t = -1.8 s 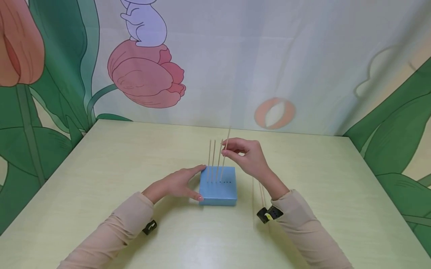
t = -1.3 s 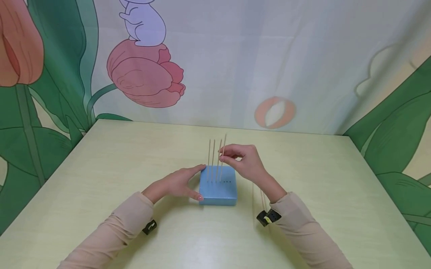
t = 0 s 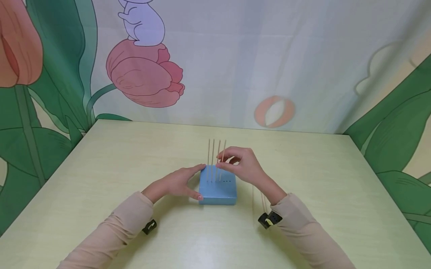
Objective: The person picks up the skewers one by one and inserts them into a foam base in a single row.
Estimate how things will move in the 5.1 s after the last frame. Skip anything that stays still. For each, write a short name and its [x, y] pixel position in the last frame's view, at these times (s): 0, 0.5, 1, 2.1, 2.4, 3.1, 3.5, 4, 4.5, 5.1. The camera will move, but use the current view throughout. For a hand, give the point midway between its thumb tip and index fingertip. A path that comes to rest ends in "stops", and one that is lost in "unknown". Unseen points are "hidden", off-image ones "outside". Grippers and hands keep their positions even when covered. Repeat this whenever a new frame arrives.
thin wooden skewer: [265, 200] [265, 200] [265, 200] [265, 199] [267, 199] [265, 195] [259, 178] [251, 158] [243, 147] [230, 154]
right hand: [217, 161] [238, 166] [251, 173] [257, 173] [258, 173] [262, 158] [259, 147] [248, 146] [239, 144] [228, 146]

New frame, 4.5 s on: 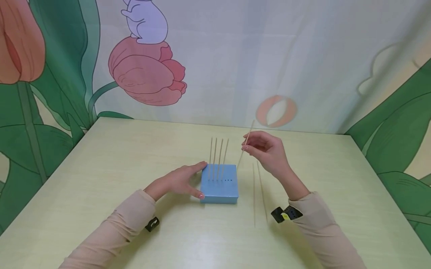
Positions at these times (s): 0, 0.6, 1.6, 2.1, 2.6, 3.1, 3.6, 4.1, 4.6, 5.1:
thin wooden skewer: [245, 146] [232, 153] [229, 159] stops
thin wooden skewer: [262, 191] [262, 191] [262, 191] [262, 191] [262, 191] [262, 191] [264, 193] [263, 191] [265, 182] [259, 163]
right hand: [241, 143] [230, 145] [232, 155] [251, 160] [255, 162] [254, 166] [254, 168] [258, 164] [261, 152] [257, 141]

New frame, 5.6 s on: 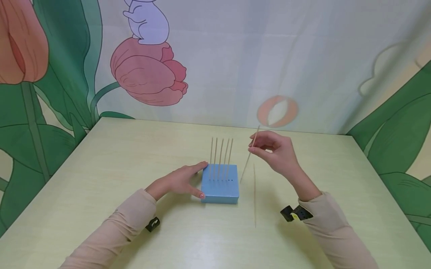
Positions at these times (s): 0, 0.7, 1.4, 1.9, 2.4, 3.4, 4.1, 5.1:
thin wooden skewer: [250, 154] [237, 153] [232, 158] stops
right hand: [248, 145] [235, 145] [230, 152] [230, 156] [242, 159] [250, 167] [251, 170] [252, 172]

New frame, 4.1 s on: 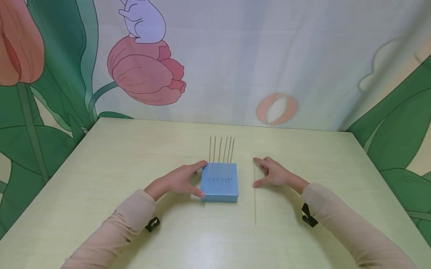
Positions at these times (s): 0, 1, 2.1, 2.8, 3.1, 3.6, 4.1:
thin wooden skewer: [255, 193] [257, 194] [257, 185] [256, 159] [252, 150] [241, 147] [237, 153]
right hand: [250, 168] [251, 170] [256, 148] [254, 137] [249, 139] [238, 141] [234, 144]

